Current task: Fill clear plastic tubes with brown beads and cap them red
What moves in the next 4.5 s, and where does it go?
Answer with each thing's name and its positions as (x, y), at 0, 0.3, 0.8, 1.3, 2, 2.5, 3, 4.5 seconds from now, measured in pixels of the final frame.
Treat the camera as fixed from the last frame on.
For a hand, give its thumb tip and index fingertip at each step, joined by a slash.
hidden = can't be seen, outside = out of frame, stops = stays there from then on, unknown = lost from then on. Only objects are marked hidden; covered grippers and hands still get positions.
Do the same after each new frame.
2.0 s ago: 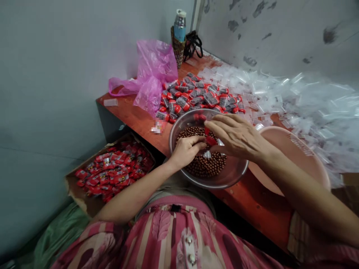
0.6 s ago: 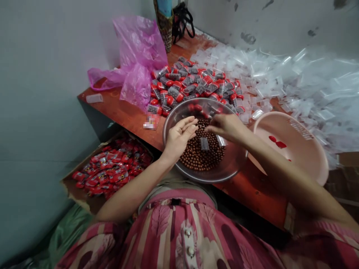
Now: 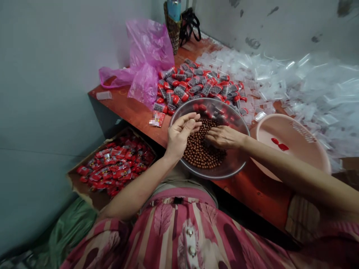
clear plastic tube: (204, 138) (201, 135) (198, 130) (203, 127) (213, 140) (211, 134) (213, 134) (206, 129)
red plastic cap: hidden hidden hidden hidden hidden hidden (293, 121) (219, 131)
left hand: (195, 119)/(196, 115) (192, 118)/(193, 114) (191, 118)/(189, 109) (206, 131)/(206, 123) (211, 144)/(211, 137) (211, 136)/(208, 130) (214, 134)/(211, 130) (210, 130)/(212, 126)
right hand: (209, 138)/(209, 139) (208, 122)/(208, 124) (199, 136)/(193, 126) (210, 129)/(205, 120) (216, 147)/(212, 143) (270, 129)/(268, 131) (275, 130)/(280, 124) (222, 137)/(218, 127)

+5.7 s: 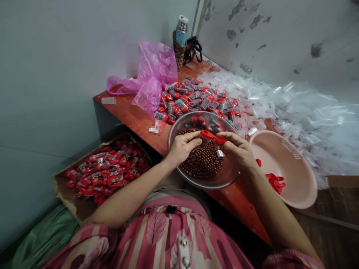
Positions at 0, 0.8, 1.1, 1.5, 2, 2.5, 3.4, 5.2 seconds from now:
clear plastic tube: (204, 140) (204, 143) (205, 126) (206, 107) (207, 84) stops
red plastic cap: (211, 136) (208, 140) (208, 123) (208, 104) (207, 80) stops
clear plastic tube: (220, 153) (220, 153) (220, 153) (216, 145) (206, 147) (206, 137) (195, 154) (206, 147)
left hand: (203, 140)/(205, 132) (201, 141)/(206, 132) (197, 135)/(196, 126) (200, 138)/(201, 129) (204, 145)/(206, 142) (201, 132)/(201, 134) (189, 128)/(191, 125) (206, 148)/(203, 141)
right hand: (225, 142)/(219, 134) (207, 136)/(202, 136) unknown

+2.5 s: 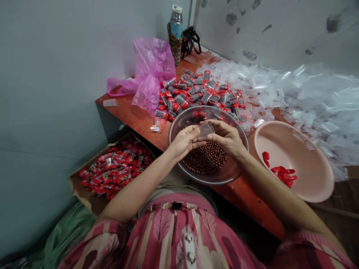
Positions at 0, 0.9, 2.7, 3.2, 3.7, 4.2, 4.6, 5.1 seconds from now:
clear plastic tube: (205, 132) (195, 150) (220, 143) (223, 142) (216, 140) (203, 137) (204, 142) (202, 137)
red plastic cap: hidden hidden hidden hidden (216, 131) (218, 130) (212, 139) (208, 133)
left hand: (201, 127)/(201, 129) (188, 124)/(190, 121) (207, 143)/(204, 137) (210, 141)/(207, 137) (210, 141)/(209, 137) (207, 139)/(208, 135) (204, 142)/(209, 138) (203, 138)/(205, 131)
right hand: (207, 136)/(205, 123) (194, 159)/(192, 146) (249, 144)/(246, 142) (263, 153)/(265, 155) (215, 134)/(213, 126) (216, 135)/(214, 127) (214, 143)/(209, 138) (212, 142)/(208, 128)

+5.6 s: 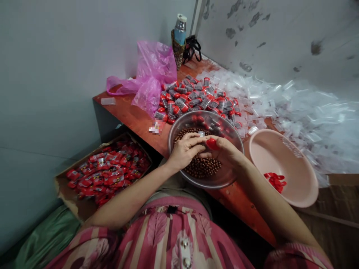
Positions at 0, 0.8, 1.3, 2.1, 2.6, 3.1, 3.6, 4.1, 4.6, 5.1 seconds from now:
clear plastic tube: (208, 145) (215, 91) hidden hidden hidden hidden hidden hidden hidden hidden
red plastic cap: (211, 143) (217, 84) hidden hidden hidden hidden hidden hidden hidden hidden
clear plastic tube: (201, 134) (201, 134) (200, 137) (197, 143) (201, 139) (201, 139) (195, 139) (195, 141) (197, 141) (202, 139)
red plastic cap: hidden hidden hidden hidden hidden hidden hidden hidden (268, 146) (217, 136)
left hand: (203, 147)/(208, 140) (195, 134)/(193, 123) (194, 133)/(195, 126) (194, 135)/(194, 125) (204, 140)/(204, 135) stops
right hand: (217, 140)/(205, 140) (224, 91)/(212, 96) (204, 138)/(201, 137) (197, 149)/(192, 139) (208, 142)/(205, 134) (215, 144)/(218, 139) (277, 170)/(280, 169) (269, 158)/(266, 155) (265, 148)/(266, 146) (224, 132)/(225, 129)

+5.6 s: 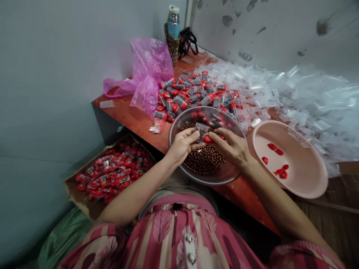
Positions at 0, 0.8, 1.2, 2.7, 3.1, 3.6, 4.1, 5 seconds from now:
clear plastic tube: (201, 132) (206, 142) (206, 137) (206, 138) (207, 140) (199, 136) (200, 136) hidden
red plastic cap: (208, 139) (213, 140) (211, 132) (211, 133) (210, 136) (203, 131) (203, 130) hidden
left hand: (203, 132)/(204, 130) (203, 142)/(209, 139) (205, 136)/(206, 132) (203, 137)/(207, 131) (202, 139)/(208, 134) (197, 132)/(200, 128) (198, 132)/(202, 127) (200, 131)/(198, 126)
right hand: (212, 143)/(207, 136) (214, 144)/(212, 143) (219, 143)/(216, 127) (218, 123)/(202, 134) (210, 129)/(205, 133) (205, 123)/(195, 128) (204, 129)/(199, 126) (269, 135)/(270, 138)

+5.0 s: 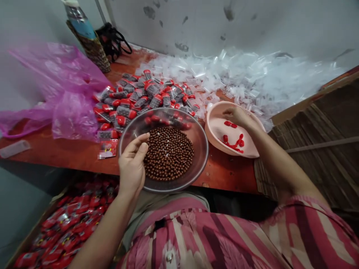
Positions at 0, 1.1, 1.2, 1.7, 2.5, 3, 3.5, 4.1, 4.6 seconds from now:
clear plastic tube: hidden hidden (191, 97) (182, 110) (159, 143) (163, 147) (164, 148) (155, 146) (155, 146)
left hand: (148, 142)/(146, 136) (145, 142)/(146, 138) (142, 142)/(144, 137) (131, 148)/(137, 141) (159, 147)/(158, 137) (162, 152)/(162, 143) (163, 152)/(162, 143) (155, 145)/(156, 141) (156, 146)/(157, 143)
right hand: (220, 117)/(222, 118) (195, 112)/(194, 104) (189, 110)/(187, 100) (160, 135)/(162, 135) (161, 151)/(154, 137) (169, 153)/(165, 141) (170, 153)/(172, 145) (186, 123)/(184, 121) (201, 110)/(200, 103)

